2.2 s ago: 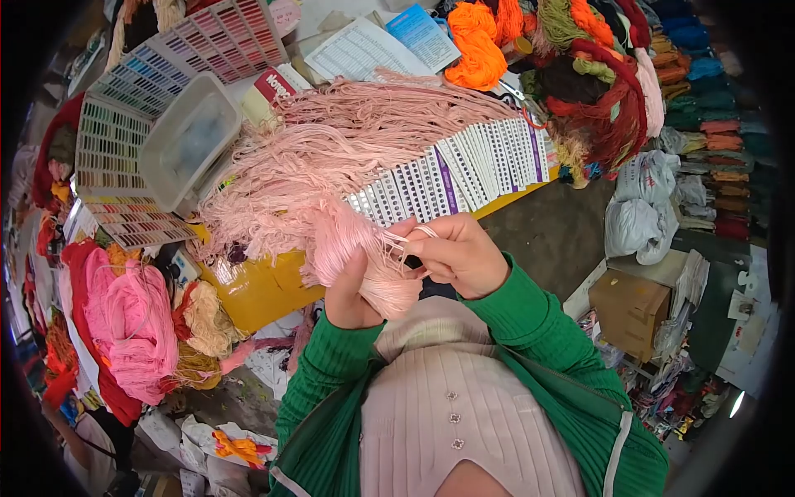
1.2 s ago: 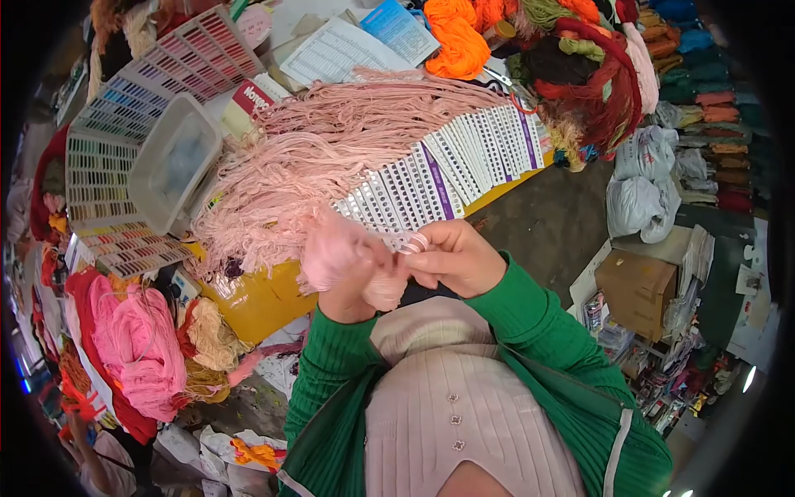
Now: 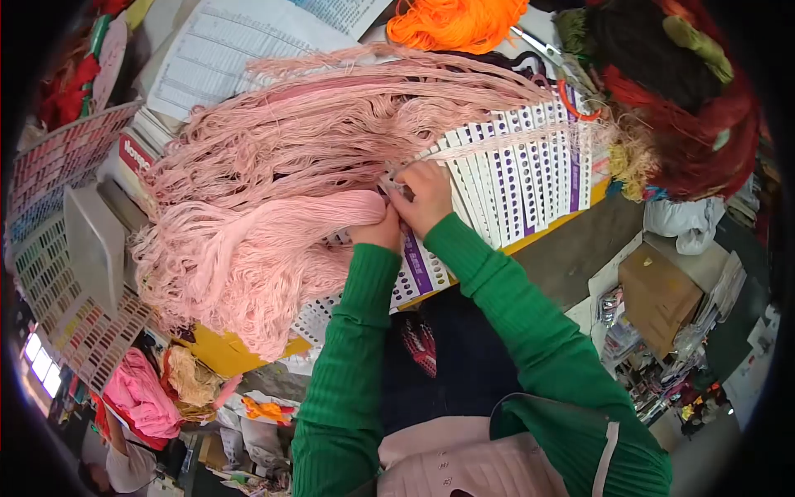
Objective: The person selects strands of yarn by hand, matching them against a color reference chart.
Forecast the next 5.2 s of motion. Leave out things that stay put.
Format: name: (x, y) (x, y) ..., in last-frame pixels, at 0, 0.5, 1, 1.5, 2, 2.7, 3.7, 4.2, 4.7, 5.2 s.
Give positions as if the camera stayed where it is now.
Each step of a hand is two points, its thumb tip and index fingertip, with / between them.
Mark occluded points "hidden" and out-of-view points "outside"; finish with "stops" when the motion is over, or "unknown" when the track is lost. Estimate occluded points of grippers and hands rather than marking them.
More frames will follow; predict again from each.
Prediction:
light pink yarn skein: (304, 226) (302, 219) (310, 218) (194, 287) (244, 422) outside outside (199, 495) (203, 493) (228, 482)
pink yarn strands: (484, 145) (474, 156) (474, 158) (288, 227) hidden hidden hidden hidden hidden hidden
white and purple punched card: (414, 255) (425, 266) (420, 247) (422, 253) (414, 232) stops
left hand: (393, 203)/(390, 197) (384, 203)/(380, 199) (360, 214)/(371, 216) (136, 292)/(152, 272) (247, 455)/(281, 391) outside outside outside outside (237, 493)/(273, 483)
right hand: (395, 187)/(403, 181) (397, 228)/(391, 193) (403, 207)/(394, 194) (382, 213)/(384, 187) (377, 330)/(385, 325) outside outside outside outside outside

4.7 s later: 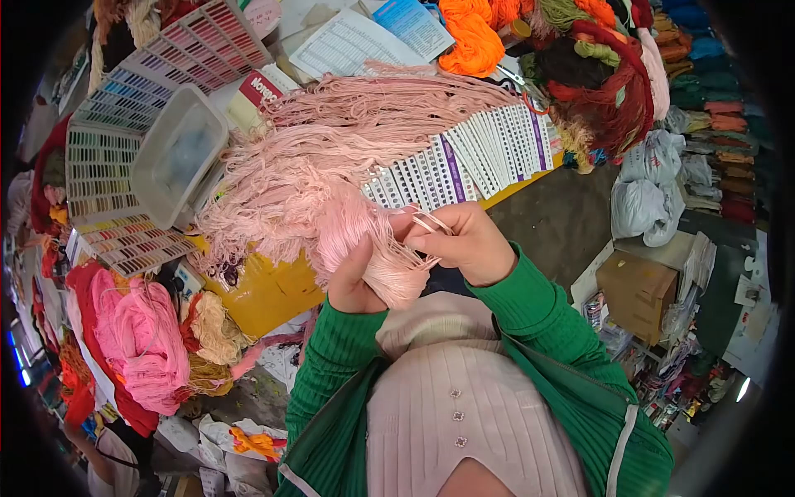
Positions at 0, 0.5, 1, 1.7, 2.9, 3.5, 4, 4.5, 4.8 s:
light pink yarn skein: (352, 230) (389, 209) (323, 224) (393, 149) (387, 149) (389, 160) (387, 205) (360, 251) (343, 258)
pink yarn strands: (425, 221) (456, 205) (476, 160) (498, 125) (430, 146) hidden hidden hidden hidden
pink yarn strands: hidden hidden hidden hidden hidden hidden (440, 210) (425, 256) (409, 252)
white and purple punched card: hidden hidden hidden (456, 189) (461, 187) (460, 168) stops
left hand: (363, 239)/(406, 215) (400, 214)/(433, 199) (269, 241)/(271, 232) (449, 147)/(444, 147) (398, 153)/(396, 156) (401, 179)/(409, 177) (420, 218)/(439, 197) (396, 251)/(436, 241) (360, 254)/(410, 242)
right hand: (418, 244)/(407, 241) (446, 220)/(440, 224) (556, 142)/(556, 146) (457, 141)/(459, 136) (445, 149)/(446, 135) (452, 162)/(455, 150) (459, 217)/(450, 219) (449, 253)/(434, 260) (437, 253)/(424, 259)

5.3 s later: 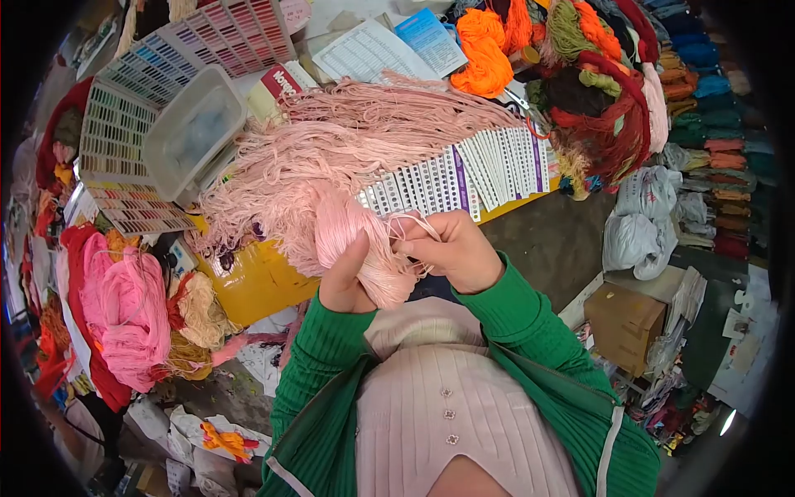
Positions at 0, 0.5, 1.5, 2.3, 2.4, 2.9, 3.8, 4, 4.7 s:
light pink yarn skein: (345, 230) (344, 228) (268, 251) (403, 161) (406, 156) (423, 147) (377, 122) (421, 147) (407, 199)
pink yarn strands: (416, 221) (410, 214) (534, 167) (508, 137) (504, 143) (502, 143) (415, 130) hidden hidden
white and purple punched card: hidden hidden hidden (462, 193) (463, 196) (470, 195) (463, 196) (471, 178) (468, 176)
left hand: (362, 234)/(409, 220) (363, 238)/(403, 212) (189, 260)/(195, 261) (452, 168)/(442, 166) (451, 163)/(445, 163) (444, 150)/(446, 151) (369, 116)/(365, 118) (429, 164)/(438, 163) (451, 208)/(464, 194)
right hand: (406, 250)/(401, 252) (404, 223)/(391, 234) (617, 151)/(618, 158) (468, 156)/(470, 148) (463, 161)/(465, 149) (464, 162)/(462, 150) (451, 164)/(454, 147) (465, 168)/(466, 154) (479, 212)/(472, 214)

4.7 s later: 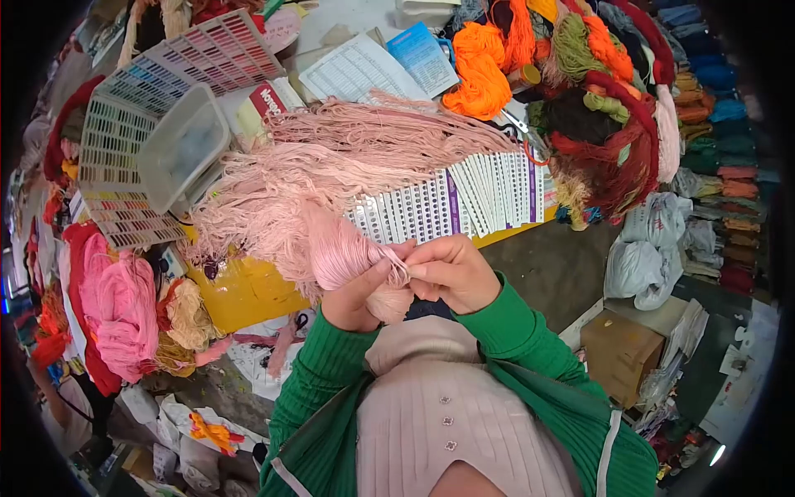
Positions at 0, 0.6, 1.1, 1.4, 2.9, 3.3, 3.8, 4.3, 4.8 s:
light pink yarn skein: (342, 252) (320, 277) (322, 285) (321, 285) (305, 217) (390, 184) (402, 175) (411, 171) (411, 171)
pink yarn strands: (395, 263) (374, 283) (391, 279) (393, 275) (575, 165) (506, 167) (501, 168) (503, 173) (495, 172)
left hand: (385, 265)/(407, 247) (364, 290)/(382, 268) (348, 295)/(390, 268) (337, 294)/(383, 270) (328, 199)/(335, 209) (450, 184)/(447, 184) (447, 180)/(445, 181) (450, 183)/(451, 180) (449, 179)/(444, 176)
right hand: (416, 271)/(406, 273) (395, 297)/(386, 296) (391, 297)/(383, 300) (394, 294)/(386, 296) (533, 173)/(533, 171) (460, 177)/(462, 172) (456, 189)/(456, 173) (460, 182)/(458, 172) (457, 181)/(456, 167)

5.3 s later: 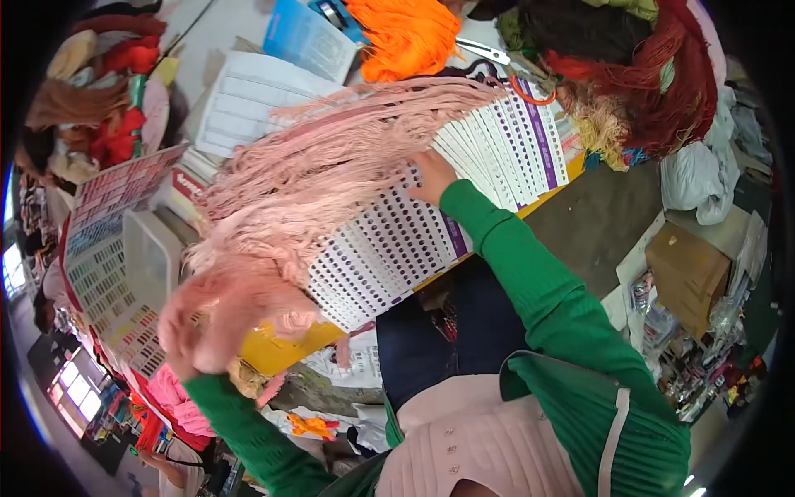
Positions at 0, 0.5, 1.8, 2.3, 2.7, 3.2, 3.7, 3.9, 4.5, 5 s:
light pink yarn skein: (217, 298) (268, 399) (248, 440) (246, 449) (245, 451) (244, 447) (246, 444) (248, 439) (247, 442) (272, 329)
pink yarn strands: hidden hidden (277, 449) (283, 457) (282, 449) (281, 448) (283, 453) (284, 451) (282, 442) (386, 318)
left hand: (185, 314)/(192, 293) (263, 413)/(299, 362) (250, 455)/(286, 428) (256, 466)/(284, 439) (253, 472)/(285, 439) (246, 459)/(278, 440) (251, 458)/(284, 439) (251, 454)/(286, 432) (250, 457)/(285, 430) (218, 354)/(225, 342)
right hand: (412, 192)/(410, 162) (336, 388)/(334, 383) (292, 457)/(290, 457) (284, 464)/(287, 461) (285, 455)/(284, 455) (294, 460)/(285, 449) (298, 461)/(292, 460) (299, 463)/(290, 453) (289, 454)/(297, 457) (527, 288)/(526, 300)

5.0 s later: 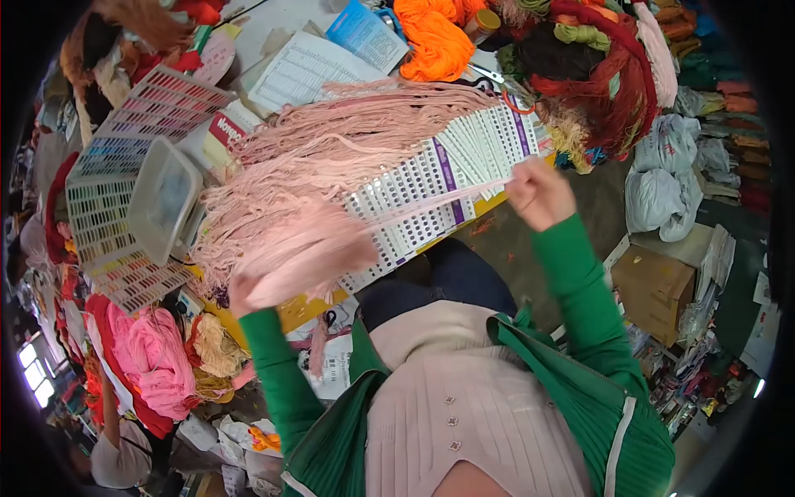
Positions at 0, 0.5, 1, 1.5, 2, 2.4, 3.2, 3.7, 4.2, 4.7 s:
light pink yarn skein: (296, 255) (355, 176) (381, 166) (396, 151) (398, 147) (398, 148) (403, 148) (399, 150) (386, 155) (301, 196)
pink yarn strands: (435, 201) (514, 119) (489, 122) (487, 125) (485, 127) (483, 129) (484, 128) (480, 129) (467, 136) hidden
white and purple punched card: hidden hidden (464, 173) (472, 180) (478, 180) (478, 182) (480, 181) (477, 178) (469, 175) (464, 180)
left hand: (233, 274)/(242, 265) (400, 160)/(405, 155) (430, 163)/(427, 159) (431, 147)/(433, 150) (430, 148)/(428, 151) (432, 147)/(429, 148) (436, 147)/(432, 145) (425, 151)/(422, 153) (404, 157)/(401, 154) (314, 202)/(311, 196)
right hand: (532, 167)/(533, 174) (466, 135)/(466, 135) (445, 150)/(446, 135) (448, 156)/(445, 140) (450, 155)/(448, 140) (451, 155)/(446, 141) (452, 154)/(446, 140) (448, 156)/(445, 140) (440, 155)/(442, 138) (436, 161)/(437, 139)

